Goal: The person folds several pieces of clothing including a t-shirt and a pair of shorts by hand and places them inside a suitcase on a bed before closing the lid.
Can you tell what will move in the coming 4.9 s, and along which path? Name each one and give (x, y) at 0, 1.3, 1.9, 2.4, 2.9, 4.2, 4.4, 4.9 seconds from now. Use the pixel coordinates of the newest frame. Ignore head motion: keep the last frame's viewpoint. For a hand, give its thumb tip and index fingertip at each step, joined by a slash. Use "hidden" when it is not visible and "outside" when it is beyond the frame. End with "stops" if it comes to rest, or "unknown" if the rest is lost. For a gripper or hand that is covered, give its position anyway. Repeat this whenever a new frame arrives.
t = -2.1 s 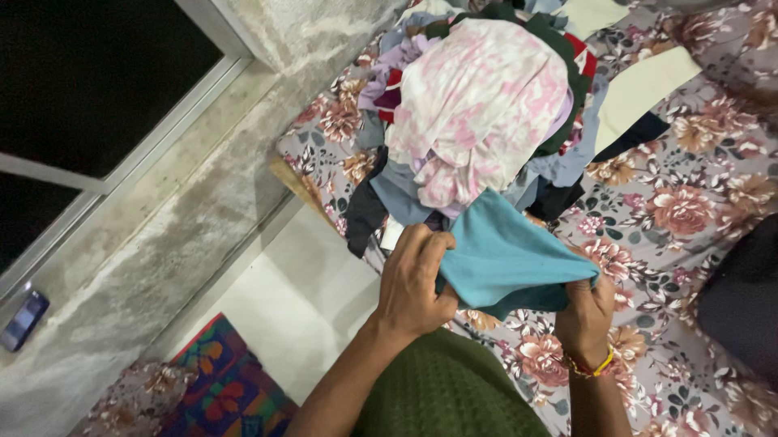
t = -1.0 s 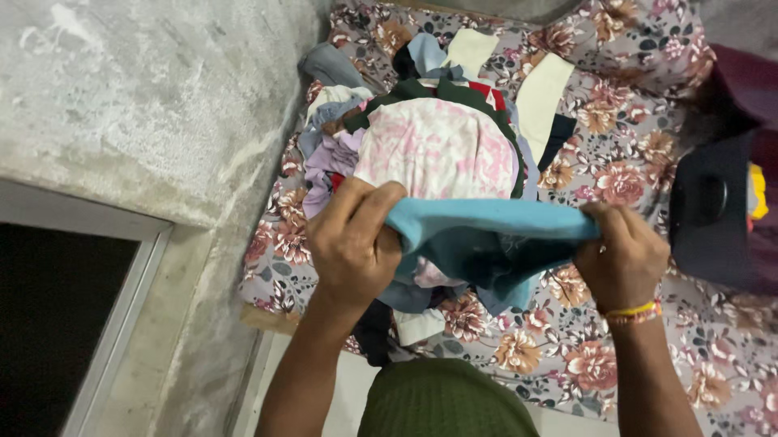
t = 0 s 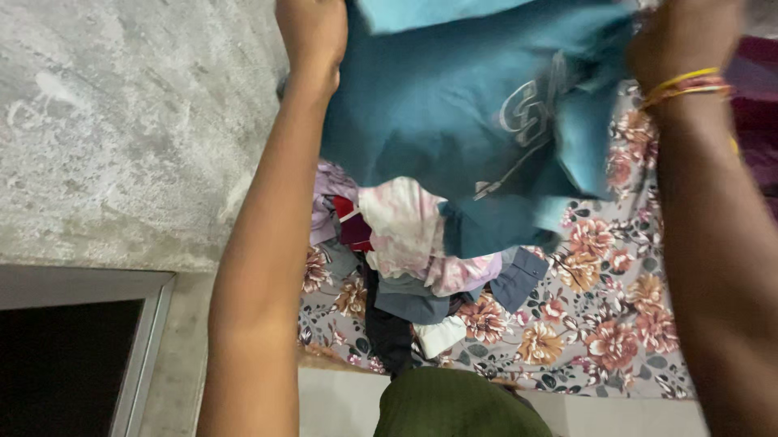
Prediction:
teal t-shirt: (468, 115) (446, 151) stops
left hand: outside/(326, 8) (615, 402)/(635, 392) outside outside outside outside outside outside
right hand: (644, 36)/(649, 15) outside/(711, 423) outside outside outside outside outside outside

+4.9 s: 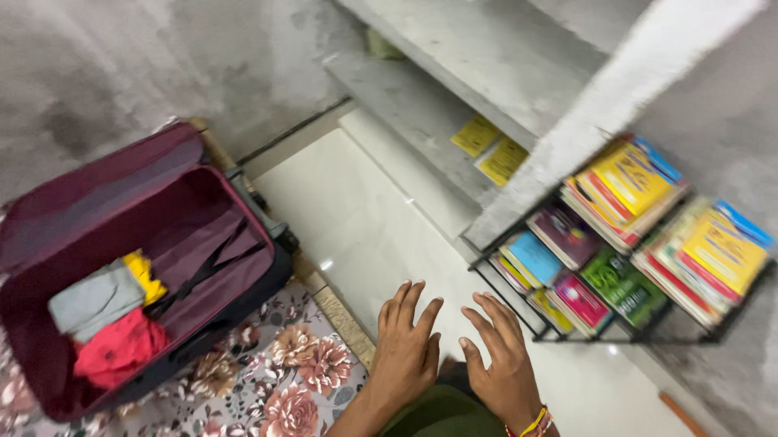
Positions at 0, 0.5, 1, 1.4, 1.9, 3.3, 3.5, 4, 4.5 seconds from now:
grey polo shirt with dark collar: (97, 300) (97, 300) (97, 300) (97, 300) (97, 300) (124, 307) (135, 307) (142, 299) (182, 270)
left hand: (433, 339)/(438, 299) (399, 274)/(388, 241) (363, 228)/(342, 203) (308, 207)/(282, 191) (221, 210)/(192, 201) (188, 299)/(184, 307) (191, 306)/(188, 317) (179, 299)/(183, 308) (215, 284)/(218, 292)
right hand: (463, 337)/(466, 309) (422, 257)/(411, 234) (373, 207)/(357, 192) (307, 191)/(287, 180) (223, 202)/(200, 197) (162, 285)/(143, 290) (158, 291)/(135, 290) (164, 287)/(160, 281) (210, 256)/(212, 254)

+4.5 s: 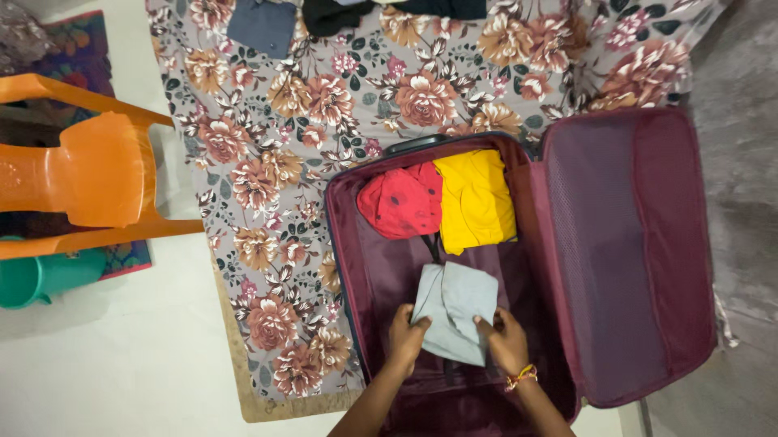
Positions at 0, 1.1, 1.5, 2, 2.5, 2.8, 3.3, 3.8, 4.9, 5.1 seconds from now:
grey polo shirt with dark collar: (455, 311) outside outside outside outside outside outside outside outside outside
left hand: (429, 317)/(421, 309) outside outside outside outside outside outside outside outside outside
right hand: (478, 318)/(486, 310) outside outside outside outside outside outside outside outside outside

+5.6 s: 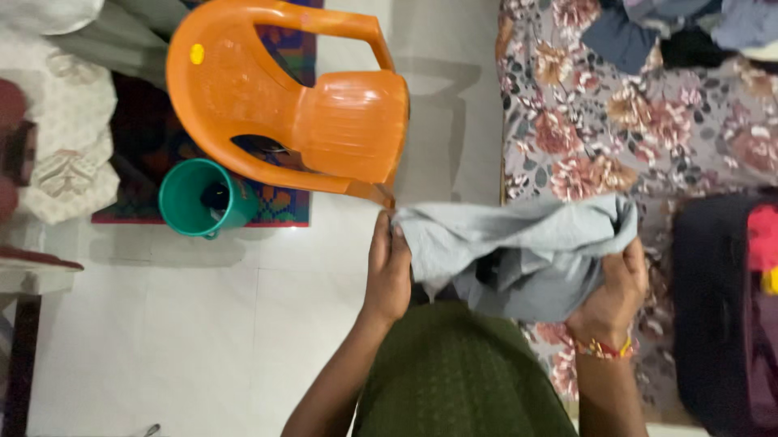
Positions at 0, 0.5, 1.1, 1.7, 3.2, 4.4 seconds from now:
grey polo shirt with dark collar: (520, 252) (552, 130) (603, 40) outside outside outside
left hand: (397, 229)/(405, 215) (465, 88)/(451, 62) (581, 18)/(573, 9) outside outside outside
right hand: (605, 243)/(610, 207) (624, 106)/(599, 80) (650, 31)/(636, 22) outside outside outside

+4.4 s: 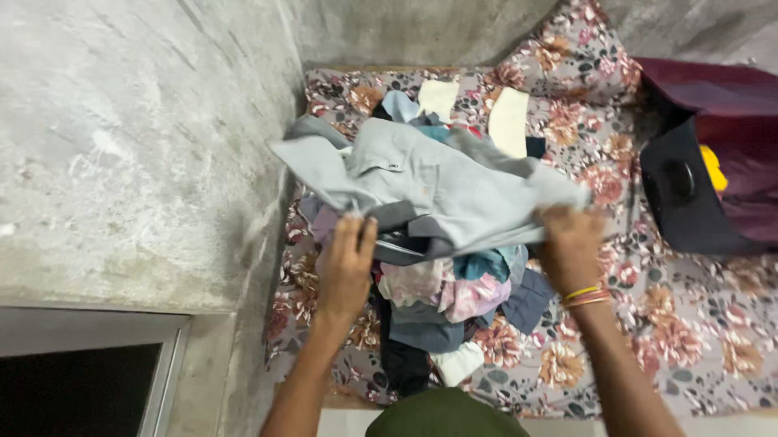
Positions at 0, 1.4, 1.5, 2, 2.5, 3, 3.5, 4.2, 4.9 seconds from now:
grey polo shirt with dark collar: (432, 192) (477, 214) (477, 214) (451, 200) (457, 208) (453, 225) (444, 231) (449, 239) (438, 237)
left hand: (366, 250)/(375, 229) (496, 340)/(497, 327) (464, 314)/(466, 302) (407, 240)/(411, 223) (438, 267)/(439, 262) (468, 306)/(460, 303) (429, 284)/(431, 288) (460, 324)/(460, 312) (463, 323)/(460, 318)
right hand: (549, 235)/(541, 220) (581, 399)/(583, 378) (566, 396)/(566, 376) (519, 384)/(519, 362) (484, 330)/(489, 307) (478, 314)/(482, 299) (500, 344)/(485, 334) (512, 334)/(508, 318) (473, 327)/(472, 312)

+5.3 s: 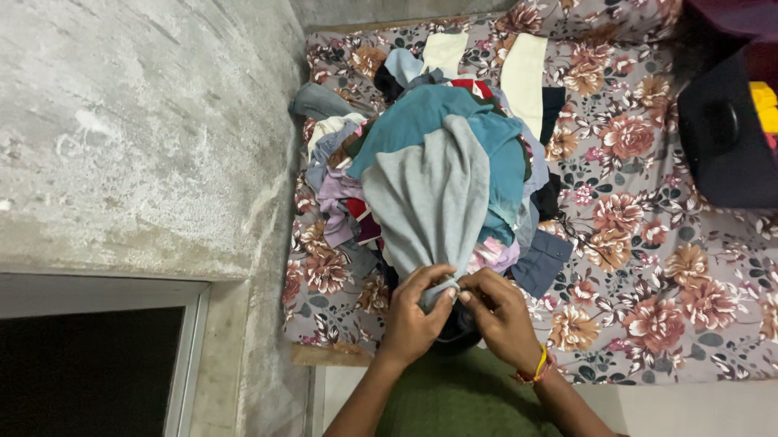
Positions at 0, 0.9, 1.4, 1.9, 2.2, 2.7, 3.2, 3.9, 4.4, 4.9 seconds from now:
grey polo shirt with dark collar: (432, 206) (430, 212) (432, 202) (397, 134) (397, 134) (397, 134) hidden hidden hidden hidden
left hand: (449, 290)/(447, 270) (442, 301)/(429, 268) (411, 224)/(415, 198) (460, 262)/(465, 240) (634, 386)/(659, 369) outside outside outside outside outside
right hand: (463, 297)/(462, 288) (496, 281)/(491, 280) (464, 298)/(461, 274) (564, 370)/(569, 345) (664, 419)/(671, 390) outside outside outside outside outside

